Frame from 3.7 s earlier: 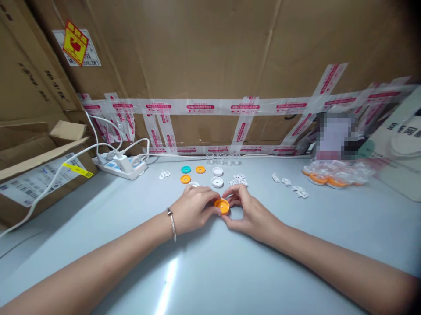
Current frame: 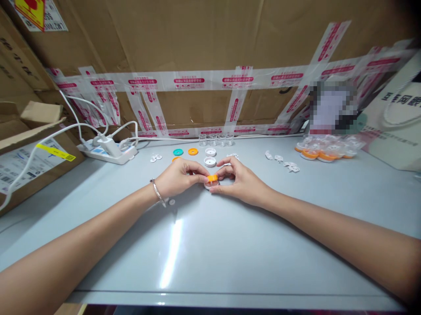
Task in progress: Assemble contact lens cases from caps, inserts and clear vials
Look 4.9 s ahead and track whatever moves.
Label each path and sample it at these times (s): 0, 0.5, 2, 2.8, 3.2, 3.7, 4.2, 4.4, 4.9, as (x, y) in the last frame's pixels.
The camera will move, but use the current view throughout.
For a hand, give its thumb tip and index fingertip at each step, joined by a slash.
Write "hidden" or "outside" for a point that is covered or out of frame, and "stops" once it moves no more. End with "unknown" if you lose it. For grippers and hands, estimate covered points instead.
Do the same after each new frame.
orange round cap: (212, 179) (213, 180) (212, 183) (211, 172) (216, 164) (214, 165) (215, 165) (217, 164) (214, 173)
white round cap base: (212, 186) (213, 187) hidden (211, 177) (215, 170) (215, 171) (217, 174) (217, 175) (219, 177)
left hand: (210, 179)/(211, 180) (207, 182)/(212, 186) (204, 183)/(212, 192) (212, 179)/(215, 172) (212, 177)/(217, 163) (208, 177)/(216, 165) (210, 176)/(216, 172) (211, 177)/(218, 173) (214, 180)/(216, 177)
right hand: (211, 190)/(217, 168) (211, 192)/(216, 169) (216, 193)/(213, 174) (215, 183)/(213, 170) (222, 177)/(217, 167) (220, 173)/(217, 156) (223, 167)/(214, 164) (226, 163)/(220, 161) (223, 171)/(217, 170)

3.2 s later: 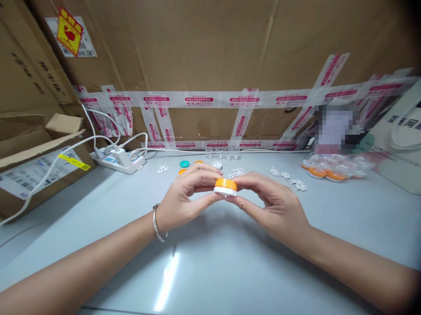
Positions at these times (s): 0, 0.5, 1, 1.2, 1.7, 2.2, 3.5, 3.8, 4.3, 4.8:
orange round cap: (226, 185) (224, 185) (224, 185) (226, 184) (222, 191) (219, 193) (219, 194) (219, 194) (219, 195) (222, 195)
left hand: (222, 197)/(227, 184) (218, 197)/(226, 187) (220, 195)/(225, 192) (220, 197)/(227, 192) (222, 199)/(225, 196) (221, 200)/(224, 186) (220, 201)/(225, 190) (219, 201)/(229, 188) (223, 204)/(222, 192) (222, 205)/(226, 186)
right hand: (232, 198)/(227, 188) (230, 194)/(227, 176) (231, 187)/(223, 183) (234, 183)/(229, 181) (231, 189)/(225, 188) (228, 192)/(221, 189) (227, 191)/(223, 190) (229, 190)/(224, 189) (227, 189)/(220, 189) (226, 196)/(226, 191)

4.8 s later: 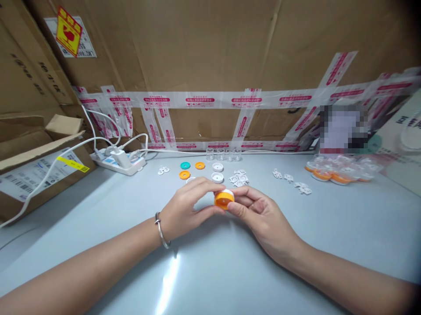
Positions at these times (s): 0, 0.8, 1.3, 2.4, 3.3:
white round cap base: (228, 192) (225, 202) (224, 207) (220, 205) (217, 211)
left hand: (224, 211)/(227, 191) (225, 213)/(234, 192) (218, 207)/(232, 197) (215, 200)/(219, 204) (216, 208)/(224, 203)
right hand: (228, 202)/(227, 196) (227, 196)/(220, 195) (229, 192)/(221, 193) (223, 204)/(216, 195) (221, 209)/(216, 199)

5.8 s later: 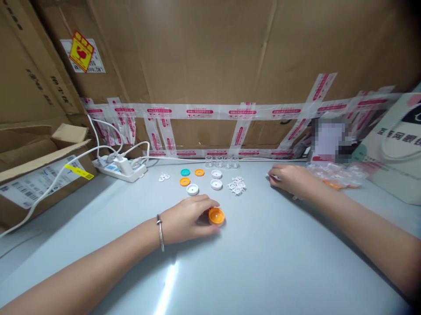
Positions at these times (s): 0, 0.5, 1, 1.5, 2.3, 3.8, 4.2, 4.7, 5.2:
white lens holder insert: (271, 177) (229, 192) (217, 186) (217, 182) (228, 208) (224, 201) (224, 204) stops
white slotted lens basket: hidden hidden hidden (238, 187) (234, 205) (228, 199) stops
left hand: (219, 231)/(222, 211) (224, 202)/(225, 194) (217, 193)/(222, 204) (213, 189)/(217, 197) (224, 215)/(234, 213) (217, 204)/(216, 207) (221, 208)/(216, 212) (220, 206)/(217, 210) (222, 208)/(221, 208)
right hand: (272, 178)/(272, 182) (235, 187)/(233, 196) (243, 180)/(235, 174) (241, 193)/(240, 195) (232, 194)/(229, 185) (225, 201)/(223, 195) (226, 201)/(223, 198) stops

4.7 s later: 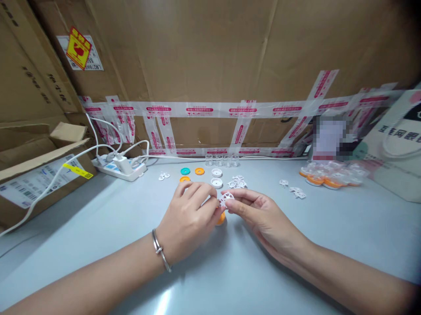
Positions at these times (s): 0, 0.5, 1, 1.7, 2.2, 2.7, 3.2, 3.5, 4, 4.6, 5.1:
white lens holder insert: (225, 201) (227, 203) (225, 206) (222, 219) (214, 195) (214, 192) (213, 190) (213, 190) (219, 187) (218, 185) (221, 190)
white slotted lens basket: (228, 198) (231, 198) (228, 204) (225, 217) (216, 193) (216, 190) (215, 188) (215, 188) (220, 183) (217, 182) (221, 187)
white slotted lens basket: hidden hidden hidden hidden hidden (250, 185) (250, 185) (252, 184) (232, 190) (226, 191) (228, 196)
left hand: (220, 205)/(217, 209) (223, 207)/(221, 207) (222, 212)/(223, 217) (221, 225)/(217, 227) (213, 203)/(211, 206) (213, 200)/(210, 204) (214, 198)/(211, 203) (213, 199)/(210, 203) (225, 197)/(225, 201) (223, 194)/(228, 198) (227, 200)/(227, 203)
right hand: (228, 200)/(224, 195) (229, 199)/(226, 197) (227, 206)/(222, 202) (228, 217)/(218, 218) (245, 178)/(237, 175) (251, 176)/(248, 180) (253, 192)/(253, 186) (251, 183)/(255, 186) (235, 189)/(236, 196) (228, 197)/(224, 184) (233, 203)/(222, 192)

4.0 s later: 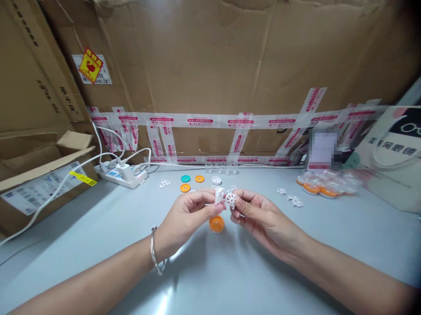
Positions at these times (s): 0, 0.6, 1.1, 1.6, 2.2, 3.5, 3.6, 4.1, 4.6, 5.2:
white lens holder insert: (218, 196) (218, 194) (221, 199) (221, 199) (223, 208) (227, 213) (225, 209) (220, 214) (218, 218) (217, 218)
white slotted lens basket: (220, 192) (217, 191) (221, 196) (221, 196) (221, 204) (228, 210) (226, 207) (219, 211) (218, 216) (216, 216)
white slotted lens basket: (231, 199) (225, 200) (227, 204) (233, 198) (226, 205) (229, 212) (228, 208) (221, 212) (220, 216) (218, 218)
left hand: (224, 206)/(224, 209) (223, 203)/(227, 206) (226, 209)/(226, 212) (225, 209)/(225, 213) (228, 218)/(226, 226) (224, 217)/(226, 227) (223, 214)/(224, 224) (222, 237)/(216, 218) (222, 233)/(216, 223) (222, 234)/(220, 223)
right hand: (233, 199)/(234, 205) (227, 206)/(223, 194) (232, 212)/(221, 201) (237, 205)/(230, 195) (231, 214)/(223, 200) (226, 221)/(228, 213) (226, 216)/(225, 209) (222, 214)/(212, 209) (219, 219)/(213, 217) (219, 222)/(212, 221)

